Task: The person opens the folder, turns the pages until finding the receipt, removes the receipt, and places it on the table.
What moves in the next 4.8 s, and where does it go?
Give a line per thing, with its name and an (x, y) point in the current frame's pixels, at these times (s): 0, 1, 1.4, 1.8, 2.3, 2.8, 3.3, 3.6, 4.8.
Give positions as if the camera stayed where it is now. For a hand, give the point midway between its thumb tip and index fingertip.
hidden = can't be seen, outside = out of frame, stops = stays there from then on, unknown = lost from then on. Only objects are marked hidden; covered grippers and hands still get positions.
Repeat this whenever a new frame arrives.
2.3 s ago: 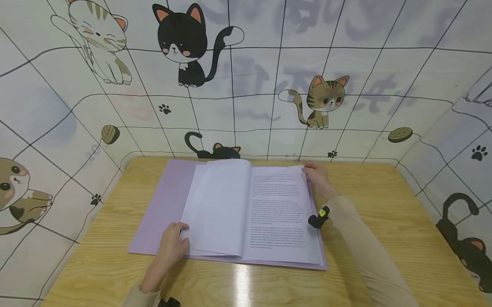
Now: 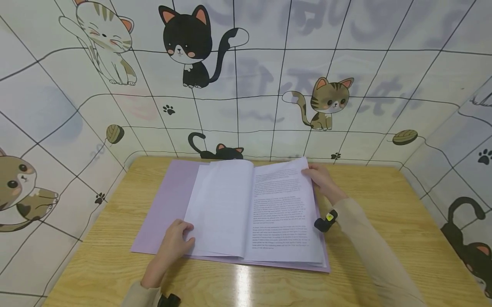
white page with small print: (283, 211) (278, 205) (276, 203) (271, 203) (263, 200) (255, 198) (249, 196) (247, 196) (226, 204)
left hand: (195, 236) (195, 236) (196, 236) (202, 234) (223, 230) (243, 224) (253, 231) (245, 228) (202, 218)
right hand: (306, 170) (290, 170) (285, 171) (277, 168) (265, 168) (257, 168) (252, 168) (252, 168) (267, 171)

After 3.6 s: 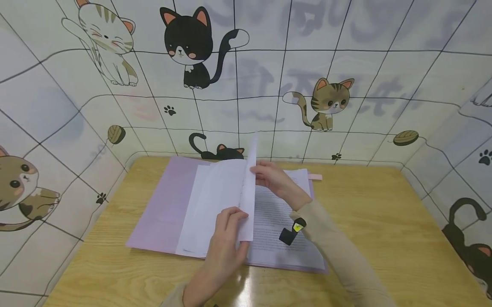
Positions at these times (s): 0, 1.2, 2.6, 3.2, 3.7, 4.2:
white page with small print: (248, 196) (226, 205) (221, 210) stops
left hand: (245, 228) (203, 218) (196, 231) stops
right hand: (252, 168) (267, 171) (301, 170) (312, 166) stops

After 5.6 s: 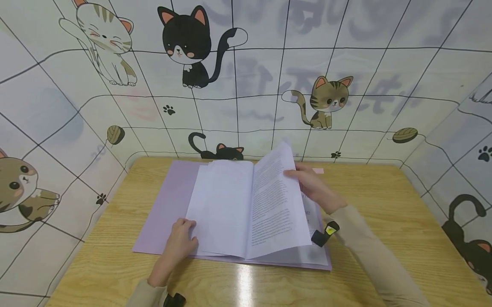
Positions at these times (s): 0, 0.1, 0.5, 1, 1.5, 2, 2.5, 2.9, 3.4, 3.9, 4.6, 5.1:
white page with small print: (278, 205) (276, 204) (271, 203) (266, 201) (260, 199) (252, 198) (246, 197) (243, 199) (238, 205) (228, 203) (223, 205) (222, 208)
left hand: (197, 233) (196, 233) (197, 232) (204, 229) (231, 227) (249, 235) (244, 227) (235, 226) (223, 223) (206, 220) (196, 225) (195, 227)
right hand: (285, 171) (283, 171) (276, 172) (268, 173) (259, 174) (251, 175) (245, 175) (246, 174) (252, 173) (262, 174) (283, 174) (297, 170)

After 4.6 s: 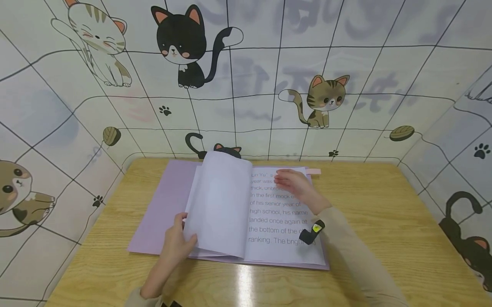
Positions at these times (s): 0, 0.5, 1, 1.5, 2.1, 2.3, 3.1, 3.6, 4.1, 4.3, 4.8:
white page with large print: (282, 215) (282, 215) (282, 215) (283, 216) (282, 214) (282, 213) (281, 211) (279, 208) (274, 205) (270, 205) (263, 203)
right hand: (281, 173) (295, 170) (307, 166) (310, 164) (309, 164) (309, 165) (299, 168) (289, 172) (281, 167) (276, 166) (266, 163)

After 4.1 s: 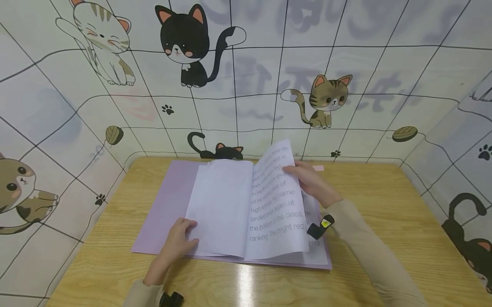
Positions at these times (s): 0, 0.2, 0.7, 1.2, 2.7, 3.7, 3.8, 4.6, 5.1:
white page with large print: (277, 203) (274, 202) (267, 201) (263, 200) (240, 198) (229, 201) (228, 201) (220, 207) (220, 209)
left hand: (199, 234) (199, 234) (199, 234) (202, 232) (235, 231) (205, 222) (203, 222) (194, 221) (193, 229)
right hand: (283, 167) (278, 165) (268, 162) (263, 162) (244, 166) (248, 168) (249, 168) (259, 170) (269, 174)

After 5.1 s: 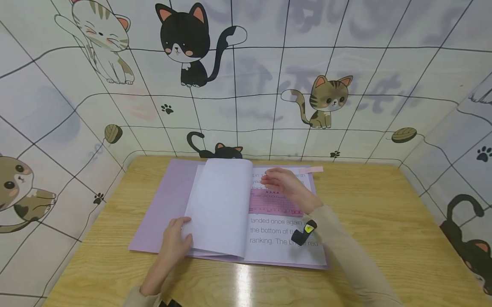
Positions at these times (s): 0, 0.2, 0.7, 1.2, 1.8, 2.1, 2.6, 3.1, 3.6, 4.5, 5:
pink receipt: (275, 202) (275, 202) (275, 202) (275, 202) (275, 202) (277, 207) (277, 209) (278, 208) (280, 205) (290, 197) (305, 192)
right hand: (269, 174) (274, 177) (289, 180) (297, 186) (296, 194) (295, 198) (295, 200) (296, 201) (298, 195) (308, 189) (321, 189)

